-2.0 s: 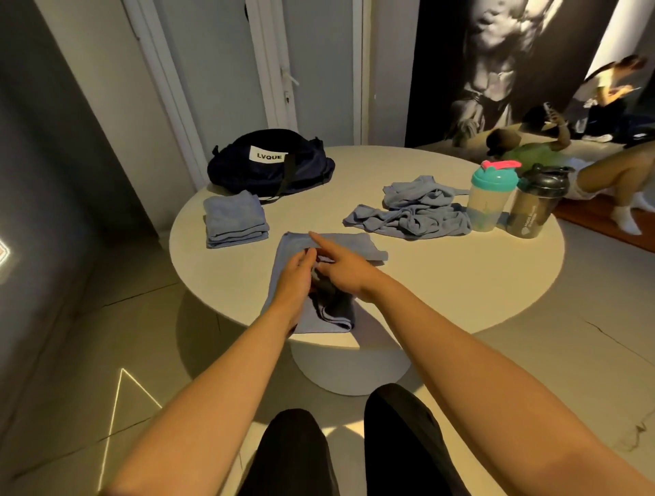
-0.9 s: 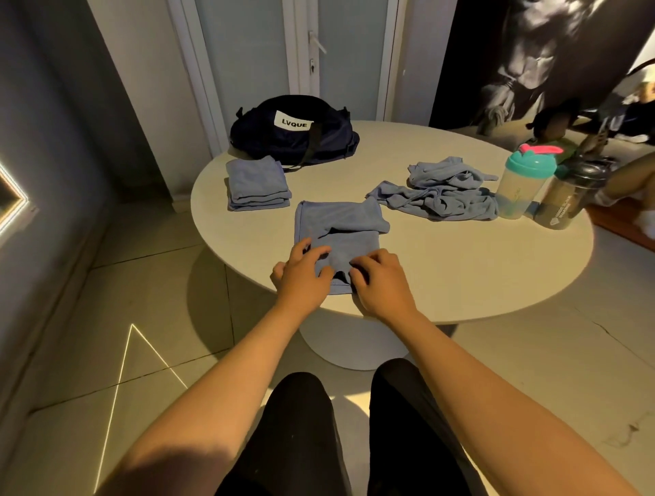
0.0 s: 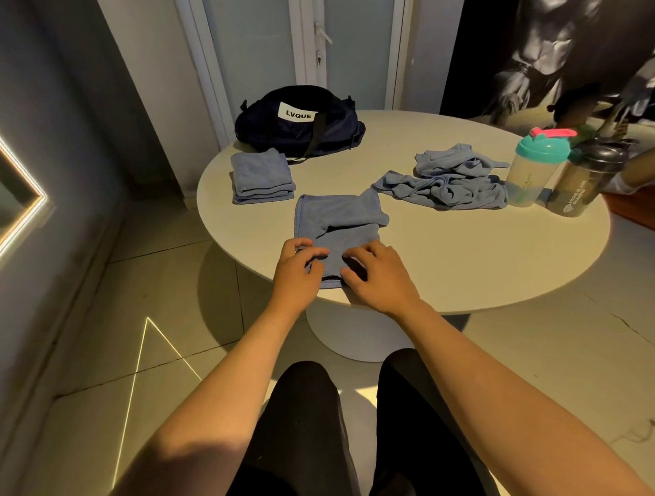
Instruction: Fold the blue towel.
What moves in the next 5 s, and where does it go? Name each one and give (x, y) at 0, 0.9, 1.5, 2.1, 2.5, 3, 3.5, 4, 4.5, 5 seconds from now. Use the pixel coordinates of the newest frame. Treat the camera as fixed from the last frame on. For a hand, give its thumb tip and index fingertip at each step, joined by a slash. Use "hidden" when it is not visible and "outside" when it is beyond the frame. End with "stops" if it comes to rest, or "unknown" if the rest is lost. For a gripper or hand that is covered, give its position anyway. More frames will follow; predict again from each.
left hand: (314, 260)/(325, 252) (319, 260)/(328, 245) (322, 228)/(330, 216) (310, 221)/(309, 209) (316, 222)/(312, 198) (310, 216)/(298, 198) (318, 221)/(307, 200) (318, 221)/(323, 210) (312, 233)/(322, 226) (320, 240)/(320, 228)
right hand: (344, 268)/(346, 257) (352, 270)/(349, 258) (351, 216)/(354, 200) (320, 205)/(310, 191) (337, 219)/(339, 210) (338, 211)/(341, 196) (331, 219)/(334, 211) (341, 216)/(343, 218) (343, 237)/(345, 225) (338, 245)/(353, 220)

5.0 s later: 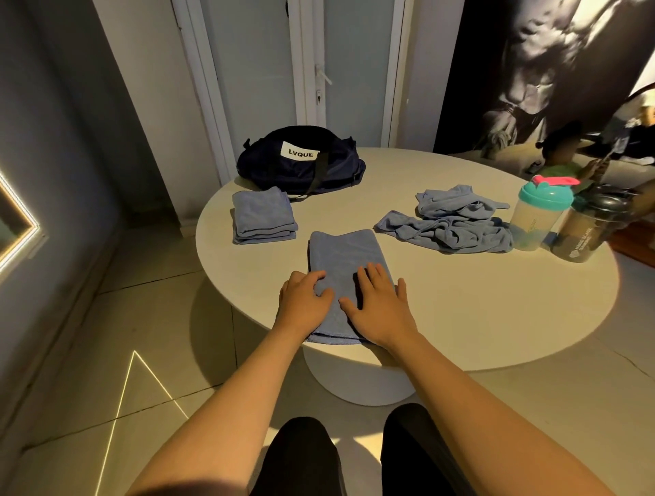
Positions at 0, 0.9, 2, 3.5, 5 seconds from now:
blue towel: (344, 282) (350, 287) (352, 294) (340, 264) (328, 266)
left hand: (325, 287)/(324, 273) (324, 305)/(320, 290) (330, 355)/(335, 323) (318, 251)/(314, 228) (321, 275)/(308, 262)
right hand: (344, 293)/(359, 266) (360, 311)/(363, 306) (361, 332)/(360, 319) (372, 257)/(366, 248) (344, 277)/(351, 278)

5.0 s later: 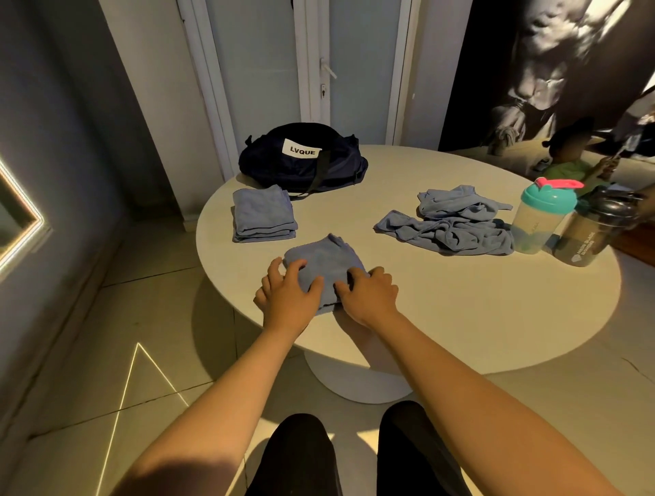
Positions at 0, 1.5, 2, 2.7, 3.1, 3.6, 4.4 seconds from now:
blue towel: (325, 268) (261, 197) (264, 202) stops
blue towel: (447, 235) (447, 235) (447, 235) (424, 247) (409, 271) (407, 281) (380, 249)
left hand: (318, 277)/(306, 263) (257, 208)/(250, 205) (345, 242)/(350, 230) (413, 245)/(413, 236) (403, 256)/(401, 255) (398, 264)/(397, 248) (368, 242)/(363, 249)
right hand: (342, 280)/(349, 280) (269, 208)/(268, 211) (366, 237)/(360, 228) (441, 247)/(431, 244) (438, 260)/(423, 266) (441, 268)/(432, 275) (449, 220)/(474, 204)

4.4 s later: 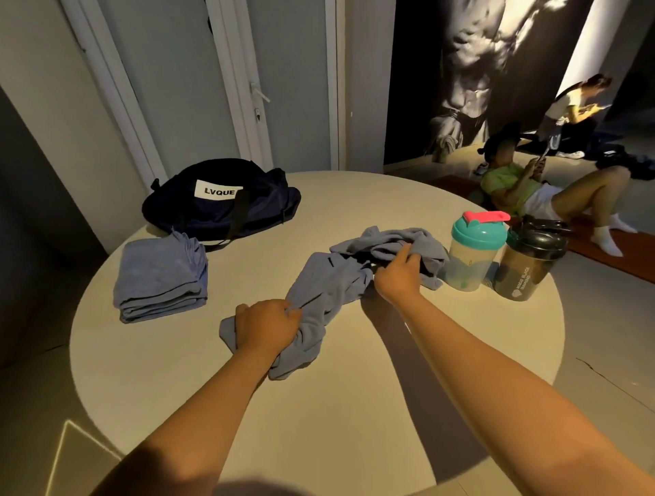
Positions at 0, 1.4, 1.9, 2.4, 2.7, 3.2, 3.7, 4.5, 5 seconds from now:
blue towel: (310, 304) (348, 340) (356, 339) (335, 348) (341, 346) (382, 351) (384, 351) (380, 352) (367, 348)
blue towel: (399, 248) (391, 264) stops
left hand: (288, 305)/(287, 310) (259, 400)/(267, 375) (274, 389)/(257, 349) (210, 369)/(215, 360) (230, 381)/(229, 357) (251, 377)/(258, 348) (255, 385)/(257, 374) (277, 381)/(290, 375) (234, 359)/(234, 345)
right hand: (380, 264)/(405, 243) (382, 384)/(386, 377) (326, 389)/(338, 358) (319, 389)/(329, 356) (331, 396)/(331, 359) (302, 387)/(303, 358) (299, 366)/(305, 337) (298, 375)/(298, 371) (280, 385)/(287, 383)

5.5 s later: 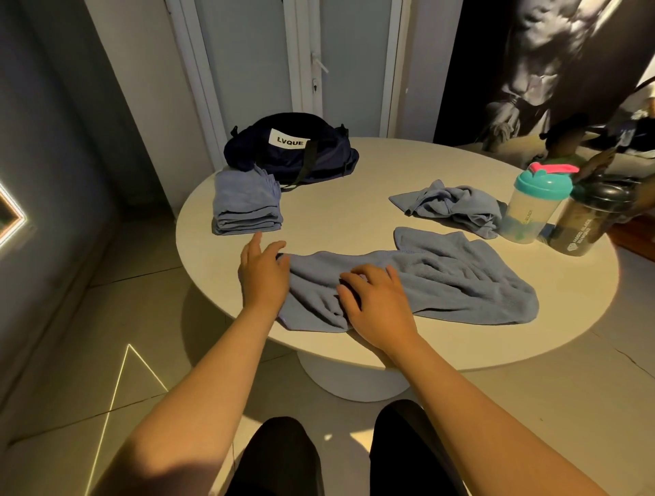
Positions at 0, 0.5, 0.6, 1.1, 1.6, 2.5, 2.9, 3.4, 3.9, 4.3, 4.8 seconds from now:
blue towel: (411, 281) (409, 281) (407, 280) (405, 275) (405, 275) (389, 275) (383, 275) (372, 274) (362, 279) (361, 278) (355, 282)
left hand: (282, 255)/(286, 246) (321, 287)/(309, 272) (311, 282)/(302, 272) (335, 279)/(326, 254) (296, 257)/(305, 246) (293, 278)/(283, 260) (307, 287)/(313, 258) (310, 284)/(316, 261) (313, 294)/(311, 269) (359, 285)/(348, 260) (386, 266)/(378, 248)
right hand: (345, 286)/(344, 281) (344, 281)/(347, 265) (338, 288)/(340, 282) (365, 272)/(358, 265) (349, 275)/(351, 267) (343, 283)/(349, 266) (347, 288)/(345, 270) (331, 319)/(332, 283) (345, 308)/(365, 277) (400, 274)/(419, 264) (420, 252)/(422, 255)

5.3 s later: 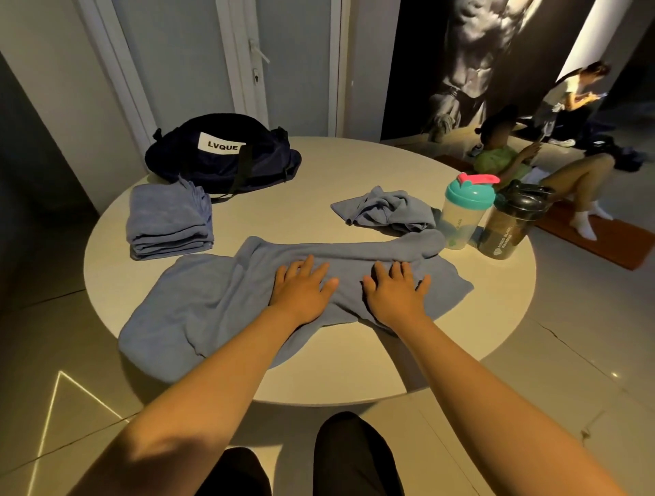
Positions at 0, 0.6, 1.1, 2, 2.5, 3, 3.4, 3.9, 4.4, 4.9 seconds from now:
blue towel: (292, 297) (292, 301) (294, 311) (325, 308) (319, 299) (323, 308) (320, 318) (324, 320) (313, 328) (278, 318)
left hand: (332, 278)/(325, 262) (322, 292)/(325, 294) (329, 298)/(341, 308) (310, 307)/(296, 281) (293, 283)/(283, 267) (348, 339)/(348, 305) (385, 341)/(396, 320) (440, 380)/(436, 332) (398, 290)/(396, 279) (265, 279)/(264, 274)
right hand: (370, 275)/(377, 266) (372, 284)/(374, 275) (391, 312)/(383, 308) (391, 296)/(392, 282) (351, 294)/(357, 280) (387, 327)/(381, 308) (397, 352)/(397, 321) (472, 346)/(479, 326) (419, 326)/(397, 296) (341, 335)/(344, 302)

